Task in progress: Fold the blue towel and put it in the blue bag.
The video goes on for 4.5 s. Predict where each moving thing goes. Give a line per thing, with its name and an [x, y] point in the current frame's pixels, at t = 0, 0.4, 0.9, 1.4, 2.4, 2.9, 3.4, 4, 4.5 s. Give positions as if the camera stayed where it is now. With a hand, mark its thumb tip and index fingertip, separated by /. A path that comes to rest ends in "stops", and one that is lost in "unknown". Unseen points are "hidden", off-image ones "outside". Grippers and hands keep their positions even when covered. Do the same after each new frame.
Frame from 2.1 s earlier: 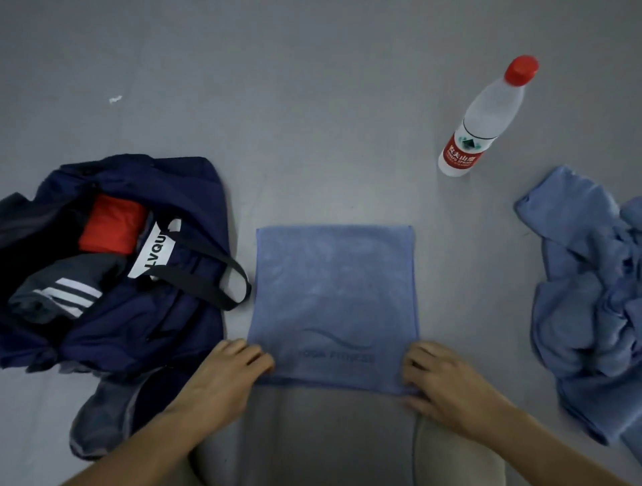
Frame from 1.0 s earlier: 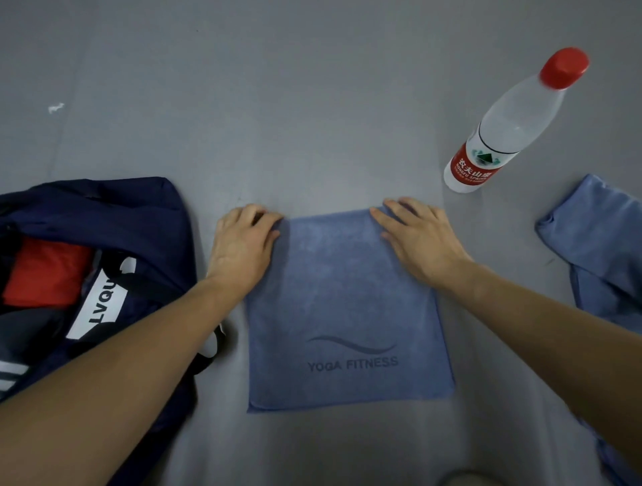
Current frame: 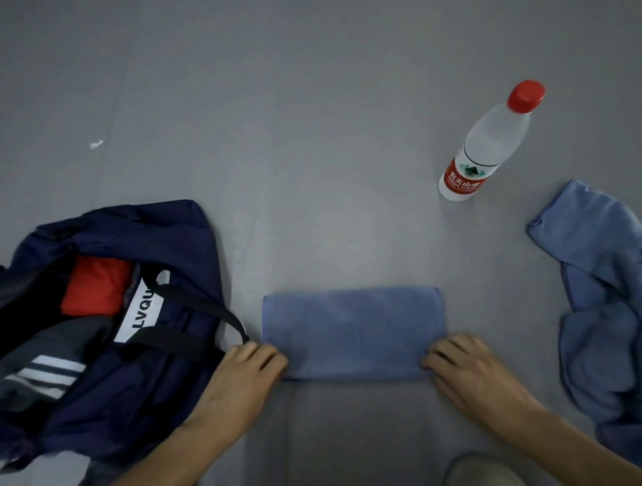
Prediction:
blue towel: [354, 335] [353, 335] [359, 299] [358, 302] [354, 292] [354, 288] [349, 271] [346, 263] [346, 258]
left hand: [269, 381]/[277, 375] [341, 341]/[338, 303] [312, 271]/[308, 250] [293, 280]/[295, 275] [344, 257]/[338, 220] [363, 283]/[353, 244] [378, 321]/[369, 305] [355, 277]/[335, 255] [361, 313]/[345, 260]
right hand: [435, 370]/[430, 366] [370, 343]/[366, 302] [405, 272]/[399, 250] [426, 291]/[420, 286] [384, 367]/[377, 314] [393, 339]/[367, 318] [373, 313]/[396, 327] [375, 317]/[367, 277] [374, 307]/[363, 263]

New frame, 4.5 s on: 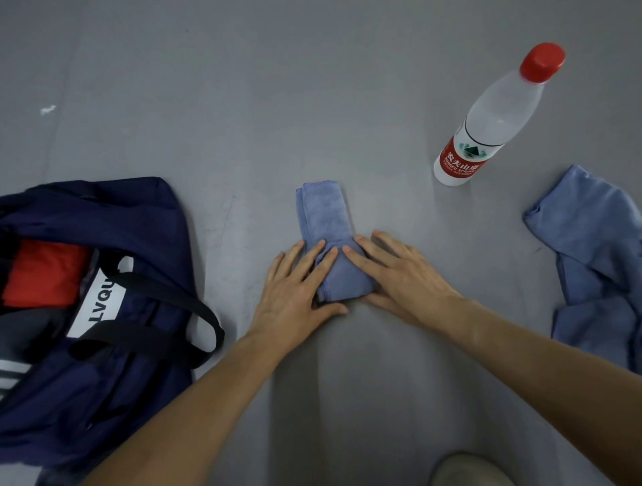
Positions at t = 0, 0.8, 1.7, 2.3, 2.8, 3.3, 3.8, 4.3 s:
blue towel: [332, 246] [333, 263] [252, 227] outside outside outside outside [81, 278]
navy blue duffel bag: [90, 313] [90, 313] [90, 313] [90, 313] [119, 338] [146, 331] [152, 330] [144, 334]
left hand: [347, 305]/[331, 248] [336, 265]/[319, 249] [244, 242]/[244, 236] outside outside outside outside [90, 277]/[65, 273]
right hand: [360, 298]/[350, 250] [351, 273]/[357, 238] [252, 237]/[267, 228] [1, 299]/[36, 306] [68, 334]/[105, 278] [70, 321]/[115, 256] [102, 305]/[99, 255] [87, 310]/[30, 261]

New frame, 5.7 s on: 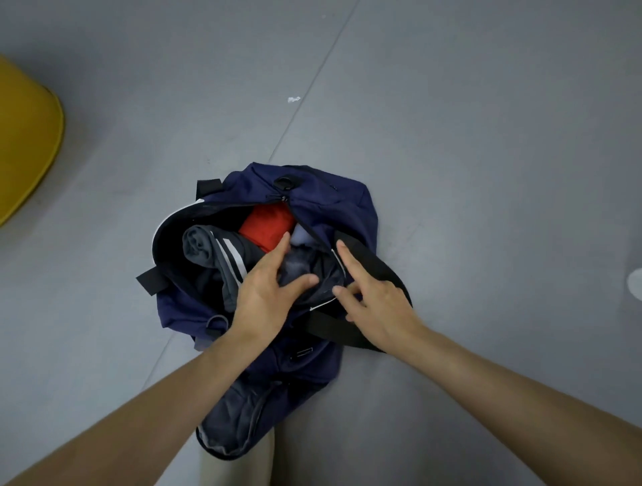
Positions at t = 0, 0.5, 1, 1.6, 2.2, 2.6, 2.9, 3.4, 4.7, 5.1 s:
navy blue duffel bag: [271, 286] [282, 225] stops
left hand: [316, 277]/[288, 231] [589, 366]/[573, 273] outside outside outside unknown
right hand: [335, 286]/[341, 237] [614, 356]/[629, 294] outside outside outside unknown

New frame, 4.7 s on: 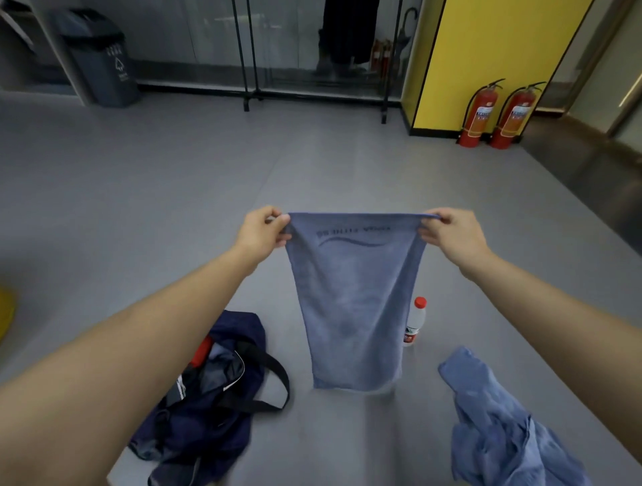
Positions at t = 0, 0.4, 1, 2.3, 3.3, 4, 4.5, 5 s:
blue towel: [356, 296] [363, 250] [345, 365] [340, 366] [337, 405] [337, 447] [338, 449] [339, 399]
left hand: [284, 219]/[285, 224] [291, 196]/[293, 202] [291, 434]/[294, 431] [324, 310]/[327, 307] [308, 335]/[307, 334] outside [328, 417]/[324, 388] [328, 367]/[325, 347]
right hand: [425, 223]/[416, 223] [447, 208]/[436, 209] [387, 424]/[388, 431] [366, 316]/[361, 301] [375, 343]/[375, 346] outside [348, 427]/[352, 403] [352, 373]/[355, 357]

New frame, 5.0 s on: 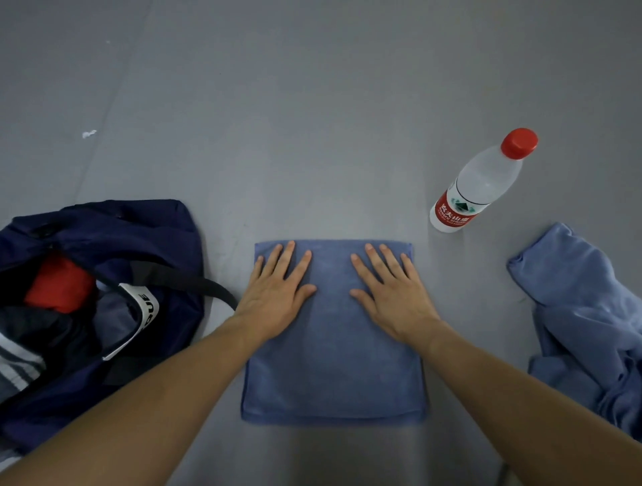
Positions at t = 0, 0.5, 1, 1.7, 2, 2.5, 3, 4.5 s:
blue towel: [334, 331] [334, 329] [335, 325] [332, 377] [332, 372] [334, 315] [342, 310] [325, 305]
left hand: [312, 282]/[306, 248] [286, 244]/[287, 232] [274, 242]/[273, 244] [266, 434]/[270, 421] [308, 385]/[301, 339] [308, 300]/[304, 267] [283, 279]/[284, 277] [318, 324]/[323, 298]
right hand: [355, 288]/[359, 258] [379, 262]/[370, 241] [401, 243]/[394, 240] [406, 427]/[411, 414] [351, 383]/[348, 337] [356, 312]/[355, 278] [401, 283]/[397, 276] [361, 367]/[343, 347]

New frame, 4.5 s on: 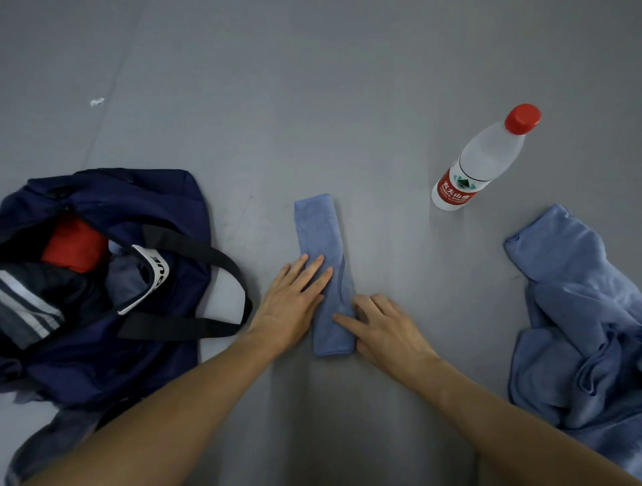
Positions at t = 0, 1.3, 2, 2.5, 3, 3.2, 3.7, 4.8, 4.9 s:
blue towel: [327, 276] [326, 244] [327, 220] [196, 199] [92, 282] [108, 276] [120, 298] [118, 315] [112, 313]
navy blue duffel bag: [95, 291] [95, 291] [95, 291] [95, 291] [95, 291] [89, 305] [85, 309] [95, 306] [96, 307]
left hand: [320, 293]/[325, 269] [323, 273]/[322, 239] [321, 206]/[291, 194] [198, 178]/[188, 155] [89, 263]/[90, 258] [103, 272]/[92, 257] [115, 298]/[123, 276] [112, 310]/[104, 283] [103, 307]/[99, 285]
right hand: [360, 332]/[343, 314] [332, 276]/[329, 242] [328, 218]/[341, 185] [213, 197]/[207, 176] [117, 261]/[106, 240] [130, 279]/[116, 278] [172, 300]/[154, 277] [154, 310]/[112, 263] [152, 308]/[115, 263]

